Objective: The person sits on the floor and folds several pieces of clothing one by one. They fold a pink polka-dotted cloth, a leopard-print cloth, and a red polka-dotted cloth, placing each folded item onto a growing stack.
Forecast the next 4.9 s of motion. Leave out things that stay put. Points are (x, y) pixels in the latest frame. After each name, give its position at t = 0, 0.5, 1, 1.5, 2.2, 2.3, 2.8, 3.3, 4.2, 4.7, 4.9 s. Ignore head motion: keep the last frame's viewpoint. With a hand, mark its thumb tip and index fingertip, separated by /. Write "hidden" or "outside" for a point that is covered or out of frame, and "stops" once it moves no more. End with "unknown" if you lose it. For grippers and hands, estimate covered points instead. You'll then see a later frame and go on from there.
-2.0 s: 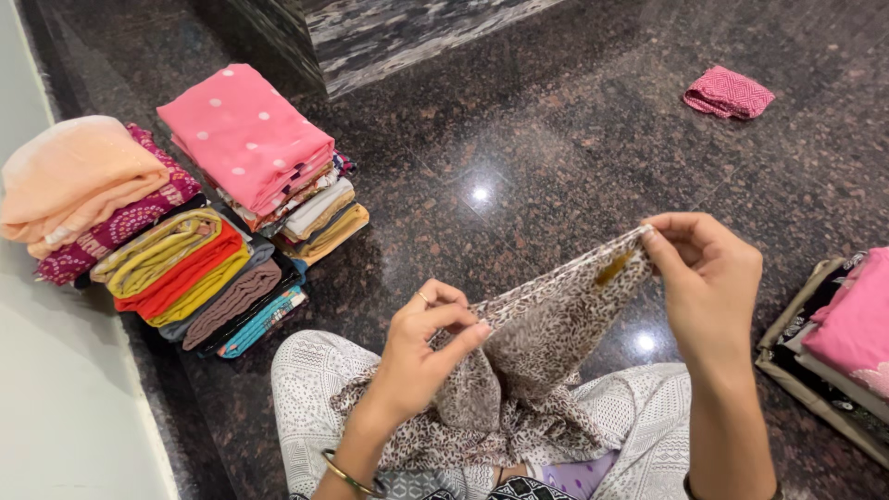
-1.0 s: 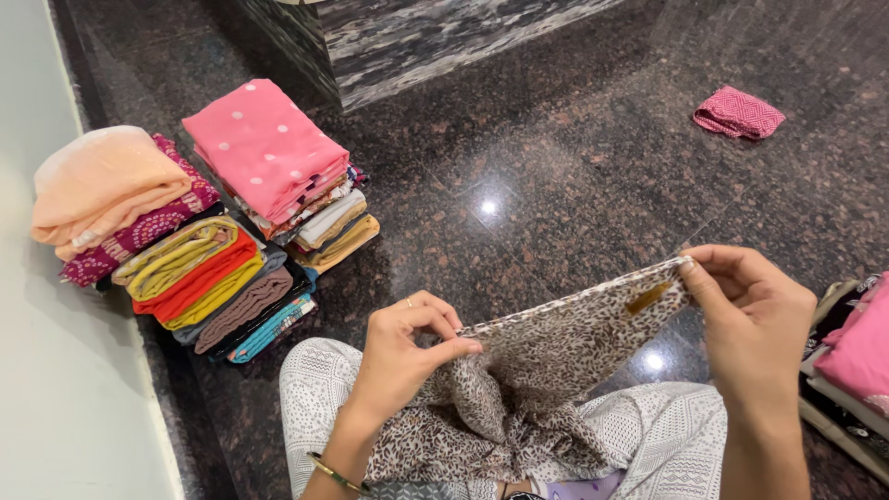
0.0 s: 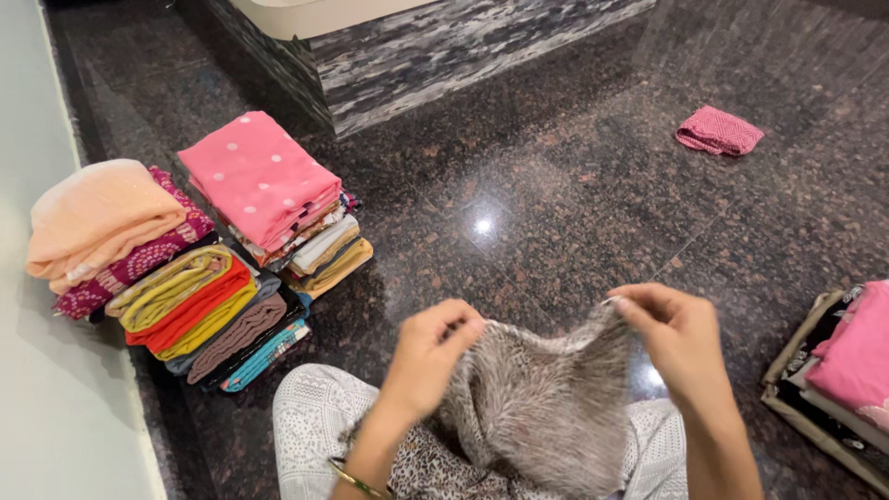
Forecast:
leopard-print cloth: (528, 414) (533, 435) (535, 426) (546, 398) (538, 401) (537, 402) (538, 402) (538, 402) (536, 408) stops
left hand: (478, 325)/(475, 330) (535, 351)/(528, 349) (533, 348)/(533, 341) (515, 361)/(503, 341) (480, 358)/(488, 350) (478, 352)/(480, 339) (478, 348)/(478, 339) (478, 358)/(493, 356) (461, 376)/(452, 375) (453, 372)/(431, 372) (450, 369)/(429, 372)
right hand: (621, 303)/(614, 292) (558, 346)/(545, 331) (550, 348)/(545, 350) (642, 262)/(644, 255) (635, 268)/(638, 260) (635, 267)/(640, 260) (634, 271)/(638, 265) (630, 272)/(633, 264) (650, 279)/(653, 273) (657, 284)/(661, 275) (656, 286)/(660, 278)

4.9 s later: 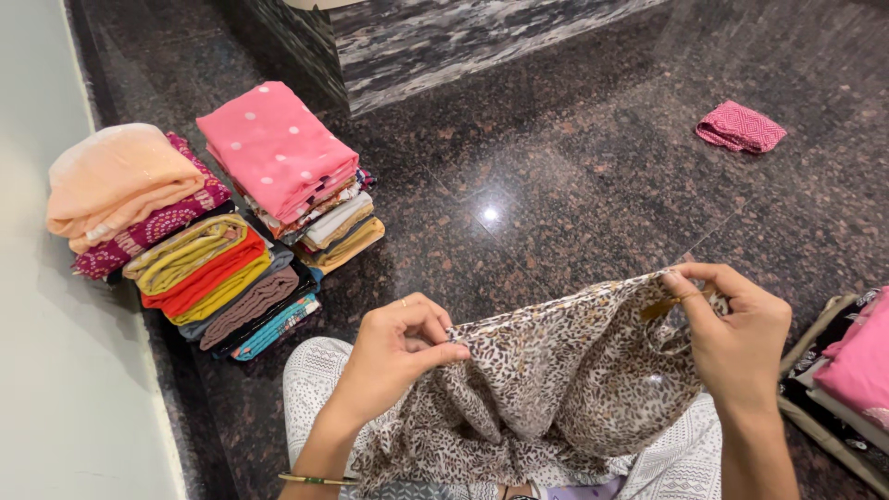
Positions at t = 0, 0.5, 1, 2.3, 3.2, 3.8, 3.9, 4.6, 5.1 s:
leopard-print cloth: (545, 392) (544, 398) (525, 364) (561, 351) (600, 390) (574, 373) (577, 376) (578, 367) (502, 322)
left hand: (464, 349)/(443, 350) (451, 349)/(428, 345) (413, 243)/(393, 244) (563, 272)/(556, 270) (433, 400)/(419, 371) (408, 301)/(394, 283) (408, 312)/(385, 297) (385, 350)/(380, 338) (316, 222)/(292, 198)
right hand: (675, 275)/(679, 268) (673, 282)/(678, 272) (656, 278)/(658, 268) (636, 274)/(632, 258) (763, 277)/(764, 279) (793, 288)/(807, 287) (798, 288)/(812, 284) (715, 247)/(727, 244) (688, 210)/(696, 207)

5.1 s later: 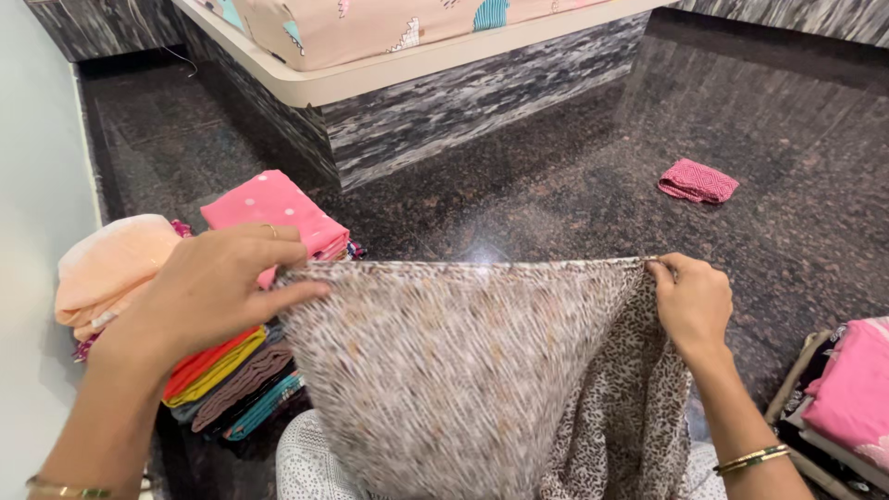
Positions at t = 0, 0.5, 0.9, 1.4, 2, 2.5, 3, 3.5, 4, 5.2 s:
leopard-print cloth: (493, 378) (522, 266) (517, 293) (506, 343) (503, 387) (537, 405) (536, 399) (518, 437) (467, 386) (457, 377)
left hand: (321, 298)/(299, 278) (282, 141)/(251, 104) (285, 203)/(264, 194) (270, 250)/(260, 240) (404, 295)/(405, 297) (532, 419)/(530, 411) (532, 424)/(529, 408) (499, 328)/(508, 321) (472, 278)/(483, 277) (429, 252)/(437, 249)
right hand: (653, 262)/(660, 258) (778, 111)/(773, 108) (682, 186)/(687, 178) (676, 248)/(669, 249) (590, 318)/(605, 315) (546, 425)/(559, 406) (538, 436)/(548, 400) (548, 466)/(556, 441) (490, 423)/(486, 408) (529, 405)/(527, 398)

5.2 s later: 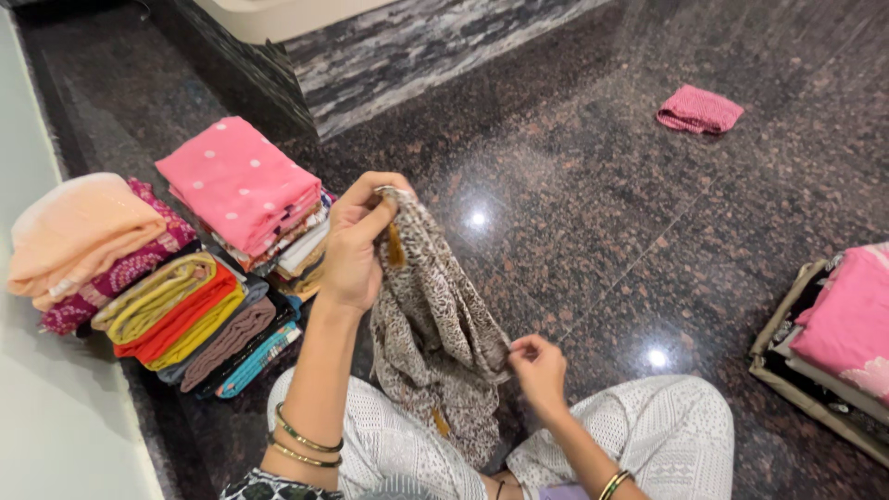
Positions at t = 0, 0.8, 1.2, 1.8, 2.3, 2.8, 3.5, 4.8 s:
leopard-print cloth: (438, 331) (477, 159) (439, 167) (522, 169) (492, 191) (481, 363) (483, 407) (457, 383)
left hand: (392, 196)/(400, 192) (239, 35)/(245, 22) (221, 2)/outside (256, 67)/(268, 58) (295, 104)/(303, 93) (315, 276)/(326, 269) (360, 341)/(369, 344) (426, 307)/(429, 286)
right hand: (517, 354)/(515, 348) outside (688, 33)/(666, 31) outside (726, 90)/(749, 81) (638, 281)/(638, 277) (590, 342)/(601, 339) (498, 315)/(488, 294)

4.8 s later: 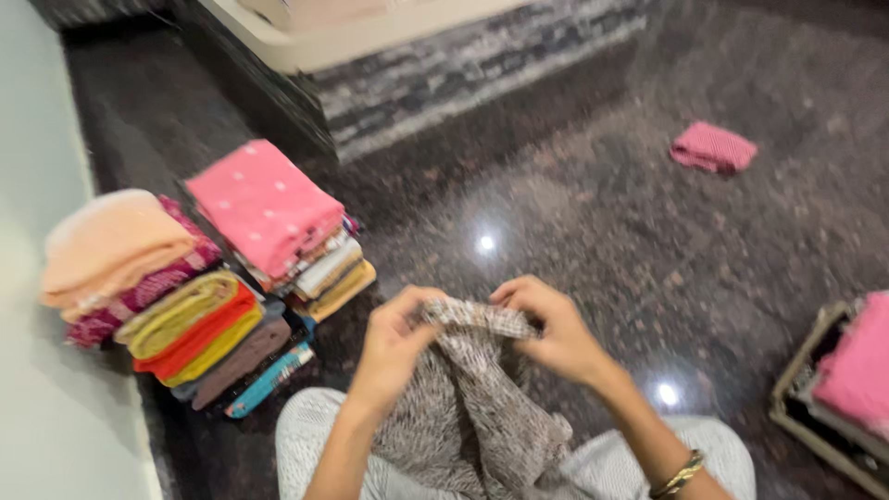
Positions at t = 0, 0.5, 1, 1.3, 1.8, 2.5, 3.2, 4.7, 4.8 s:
leopard-print cloth: (472, 406) (453, 280) (504, 263) (548, 256) (525, 265) (529, 345) (492, 340) (497, 303) (503, 313)
left hand: (444, 327)/(448, 307) (397, 154)/(402, 125) (465, 328)/(469, 255) (468, 362)/(470, 337) (368, 294)/(380, 275) (436, 361)/(436, 350) (438, 357)/(414, 349) (455, 298)/(495, 293) (469, 304)/(507, 305)
right hand: (514, 339)/(506, 317) (532, 206)/(428, 175) (603, 148)/(499, 116) (633, 78)/(643, 40) (673, 223)/(663, 216) (625, 361)/(644, 367) (501, 343)/(519, 307) (493, 358)/(508, 333) (499, 344)/(514, 315)

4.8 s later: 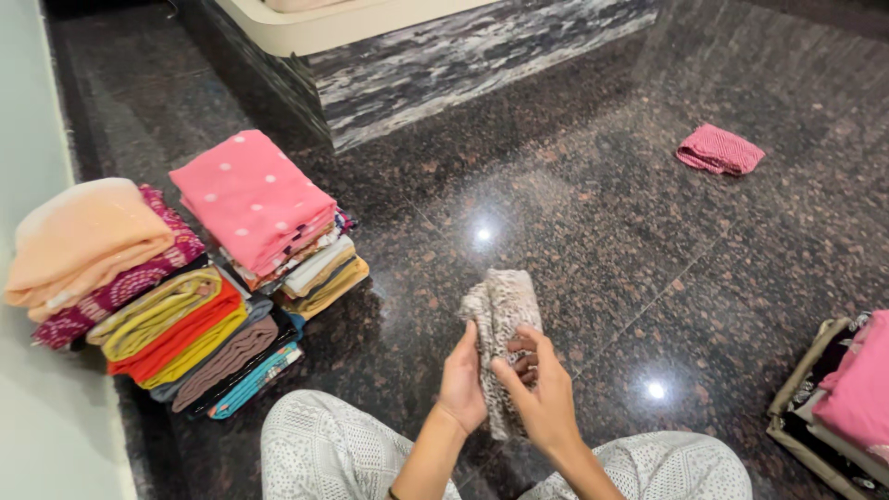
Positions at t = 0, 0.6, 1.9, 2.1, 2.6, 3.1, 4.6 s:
leopard-print cloth: (503, 333) (479, 344) (391, 349) (355, 322) (246, 172) (224, 182) hidden
left hand: (466, 322)/(508, 324) (444, 329)/(482, 331) (318, 349)/(353, 333) (283, 312)/(320, 299) (217, 175)/(207, 166) (298, 238)/(266, 206) (645, 223)/(650, 188)
right hand: (498, 368)/(515, 336) (481, 382)/(475, 350) (455, 330)/(439, 324) (423, 332)/(429, 325) (290, 172)/(299, 168) (390, 215)/(399, 200) (725, 264)/(729, 245)

